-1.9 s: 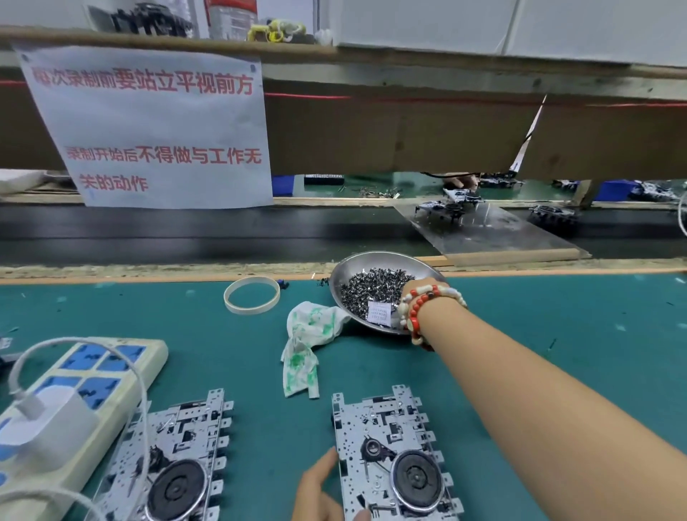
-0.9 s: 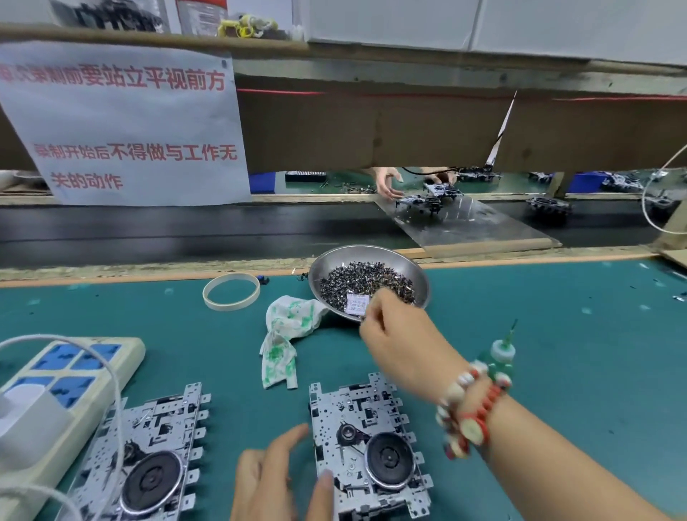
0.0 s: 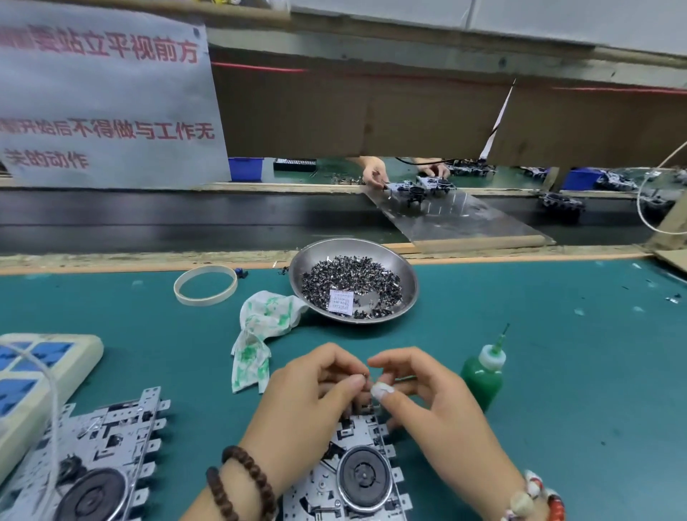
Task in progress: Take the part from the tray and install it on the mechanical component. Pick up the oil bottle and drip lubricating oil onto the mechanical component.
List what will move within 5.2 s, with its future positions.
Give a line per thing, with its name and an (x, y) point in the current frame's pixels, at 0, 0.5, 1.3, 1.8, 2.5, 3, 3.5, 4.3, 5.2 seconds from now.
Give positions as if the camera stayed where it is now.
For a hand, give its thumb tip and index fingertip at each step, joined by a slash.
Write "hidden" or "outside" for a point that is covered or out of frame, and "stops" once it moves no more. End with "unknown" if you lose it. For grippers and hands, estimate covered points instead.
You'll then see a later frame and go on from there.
metal cassette mechanism with black flywheel: (348, 466) (348, 466) (348, 466) (348, 466) (348, 466) (348, 466) (348, 466) (348, 466) (354, 451)
green oil bottle with needle tip: (482, 380) (482, 380) (482, 380) (482, 380) (482, 380) (482, 380) (482, 380) (482, 380) (454, 348)
tiny black and metal part: (369, 382) (364, 382) (360, 384) (358, 381) (357, 395) (358, 399) (360, 397) hidden hidden
left hand: (359, 376)/(368, 379) (359, 376)/(355, 361) (362, 383)/(359, 396) (354, 377)/(356, 387) (357, 386)/(355, 394) (355, 392)/(355, 403) (356, 396)/(361, 404) (302, 410)/(299, 376) (319, 421)/(304, 375)
right hand: (369, 389)/(362, 367) (361, 393)/(356, 386) (358, 393)/(358, 393) (361, 386)/(359, 389) (356, 401)/(355, 406) (356, 403)/(353, 401) (363, 405)/(355, 397) (480, 404)/(530, 376) (471, 346)/(461, 336)

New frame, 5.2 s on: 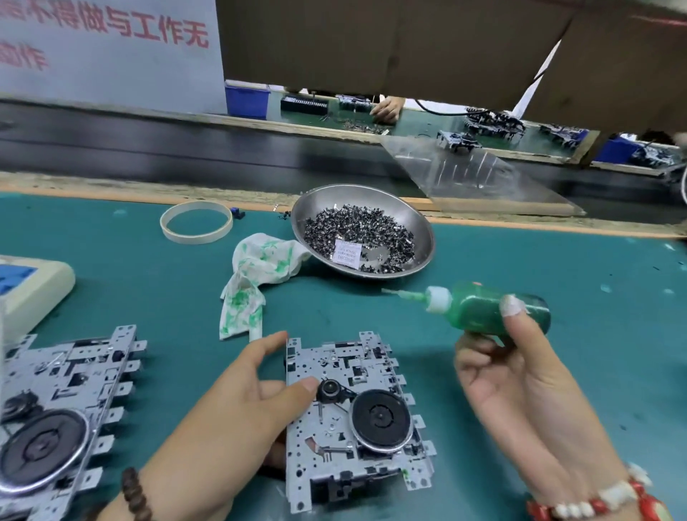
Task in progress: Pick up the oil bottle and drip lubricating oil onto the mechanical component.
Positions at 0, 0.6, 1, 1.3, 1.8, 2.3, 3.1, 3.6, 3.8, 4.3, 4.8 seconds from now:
green oil bottle with needle tip: (488, 310) (483, 331) (479, 332) (481, 333) (482, 333) (484, 334) (506, 334) (448, 345) (442, 348) (420, 352) (417, 353)
left hand: (315, 378)/(301, 328) (313, 382)/(298, 319) (328, 379)/(302, 316) (319, 395)/(302, 318) (319, 397)/(304, 319) (320, 396)/(303, 319) (319, 387)/(299, 302) (319, 408)/(294, 305) (320, 409)/(297, 308) (311, 409)/(295, 307) (318, 404)/(299, 308)
right hand: (506, 311)/(493, 298) (492, 319)/(466, 318) (483, 322)/(465, 320) (485, 323)/(466, 322) (488, 322)/(469, 323) (487, 315)/(468, 322) (521, 317)/(510, 326) (459, 324)/(429, 336) (440, 325)/(415, 343) (429, 339)/(398, 342) (427, 344)/(394, 349)

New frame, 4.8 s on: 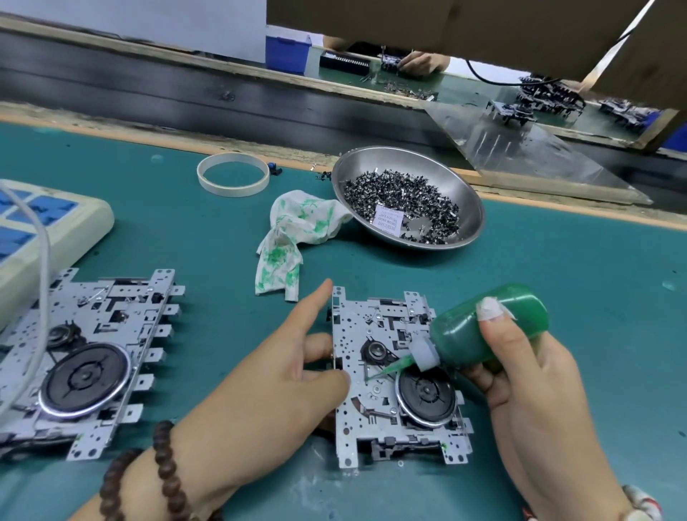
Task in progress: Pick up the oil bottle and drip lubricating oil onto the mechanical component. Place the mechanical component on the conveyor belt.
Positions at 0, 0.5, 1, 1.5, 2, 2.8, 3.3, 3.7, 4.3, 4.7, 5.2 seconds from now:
metal cassette mechanism with black flywheel: (395, 376) (394, 374) (395, 374) (370, 342) (396, 294) (495, 207) (509, 172) (505, 170) (498, 125) stops
metal cassette mechanism with black flywheel: (88, 356) (88, 356) (88, 356) (88, 356) (88, 356) (88, 356) (88, 356) (88, 356) (88, 356) (88, 356) (113, 347)
green oil bottle with needle tip: (481, 328) (487, 329) (488, 330) (564, 355) (512, 346) hidden hidden hidden hidden (504, 349) (504, 349)
left hand: (356, 370)/(341, 270) (349, 369)/(342, 270) (345, 365)/(339, 266) (333, 349)/(337, 265) (371, 282)/(384, 214) (496, 172)/(479, 138) (547, 158)/(505, 130) (518, 172)/(497, 140) (495, 138)/(488, 118) (457, 40)/(518, 12) (45, 310)/(63, 247)
right hand: (497, 318)/(454, 321) (511, 317)/(450, 310) (500, 312)/(458, 316) (587, 312)/(505, 295) (469, 371)/(508, 314) (586, 217)/(586, 191) (556, 179)/(548, 172) (539, 176)/(541, 176) (533, 159)/(522, 158) outside (142, 340)/(178, 296)

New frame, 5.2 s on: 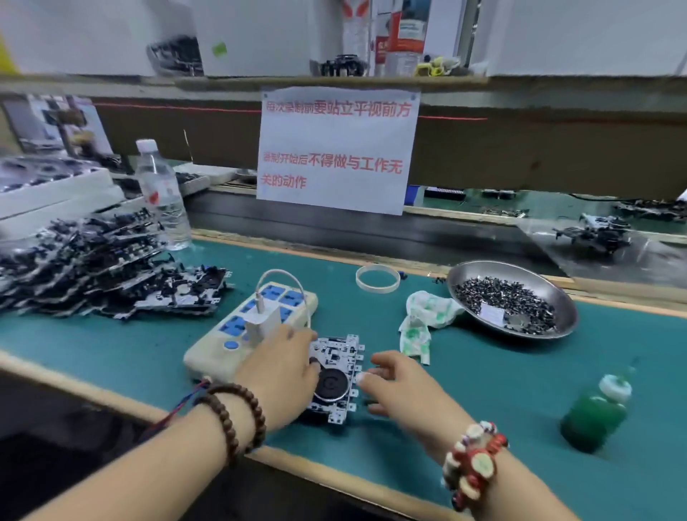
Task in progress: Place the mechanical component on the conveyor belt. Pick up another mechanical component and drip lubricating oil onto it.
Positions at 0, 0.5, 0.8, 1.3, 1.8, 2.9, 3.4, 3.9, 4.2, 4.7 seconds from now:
metal cassette mechanism with black flywheel: (326, 376) (333, 381) (418, 410) (456, 420) (454, 422) (513, 416) (517, 411) (518, 414) (515, 425) (515, 425)
green oil bottle with needle tip: (596, 416) (596, 416) (596, 416) (596, 416) (590, 408) (631, 367) (629, 366) (635, 376) (624, 373) (632, 371)
left hand: (319, 346)/(320, 317) (284, 339)/(302, 304) (322, 394)/(334, 348) (395, 375)/(379, 317) (429, 384)/(425, 348) (488, 392)/(472, 336) (495, 396)/(475, 331) (495, 398)/(480, 333) (484, 403)/(479, 337) (484, 404)/(477, 337)
right hand: (355, 369)/(363, 350) (352, 378)/(367, 369) (438, 413)/(448, 398) (502, 420)/(509, 393) (559, 406)/(574, 390) (637, 357)/(627, 359) (632, 351)/(610, 359) (651, 349)/(612, 360) (622, 359)/(599, 366) (626, 357)/(610, 369)

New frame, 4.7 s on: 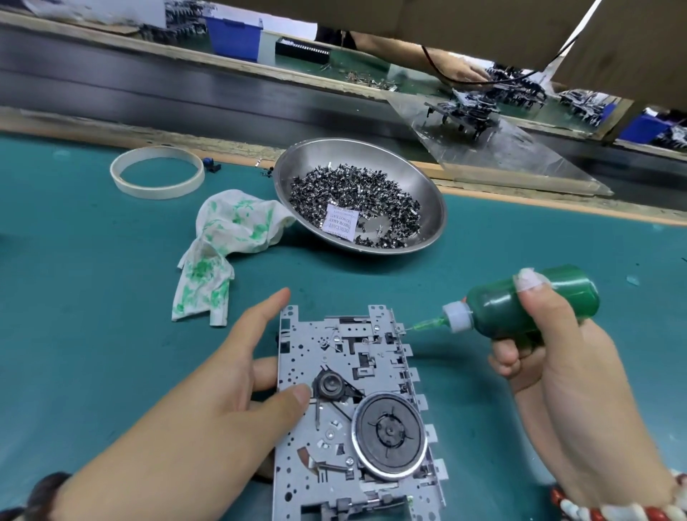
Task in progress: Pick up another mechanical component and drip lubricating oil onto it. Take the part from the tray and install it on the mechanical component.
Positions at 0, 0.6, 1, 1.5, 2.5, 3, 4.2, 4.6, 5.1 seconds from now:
green oil bottle with needle tip: (522, 303) (511, 307) (483, 337) (443, 353) (498, 319) (516, 320) (523, 292) stops
tiny black and metal part: hidden hidden hidden hidden hidden hidden (419, 252) (411, 277) (397, 286)
left hand: (312, 381)/(298, 272) (304, 361)/(298, 279) (299, 384)/(294, 279) (299, 397)/(289, 276) (295, 378)/(290, 274) (327, 222)/(344, 207) (417, 250)/(419, 252) (408, 276)/(407, 272) (399, 282)/(394, 289)
right hand: (523, 285)/(495, 304) (522, 288)/(494, 287) (524, 343)/(441, 332) (457, 347)/(393, 337) (512, 295)/(463, 305) (515, 306)/(461, 295) (588, 286)/outside (395, 290)/(386, 258) (392, 301)/(387, 278)

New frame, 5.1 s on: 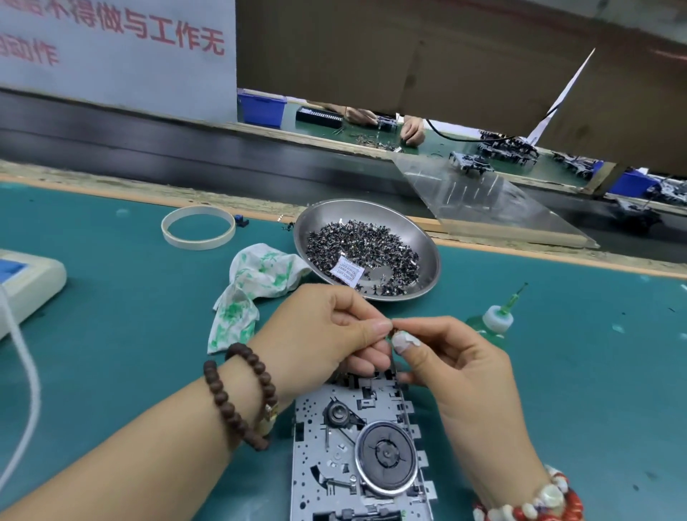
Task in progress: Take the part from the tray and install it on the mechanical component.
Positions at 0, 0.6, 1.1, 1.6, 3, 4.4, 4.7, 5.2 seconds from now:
tiny black and metal part: (393, 330) (409, 332) (395, 343) (400, 348) (392, 350) (388, 371) stops
left hand: (395, 326)/(391, 332) (387, 327)/(383, 336) (342, 327)/(377, 333) (404, 342)/(391, 352) (398, 343)/(391, 354) (389, 354)/(383, 365) (391, 353)/(387, 362) (385, 359)/(381, 371)
right hand: (389, 342)/(384, 323) (417, 346)/(409, 331) (404, 356)/(390, 346) (404, 359)/(392, 330) (388, 360)/(391, 353) (382, 375)/(383, 375) (385, 374)/(386, 372) (383, 370)/(384, 367)

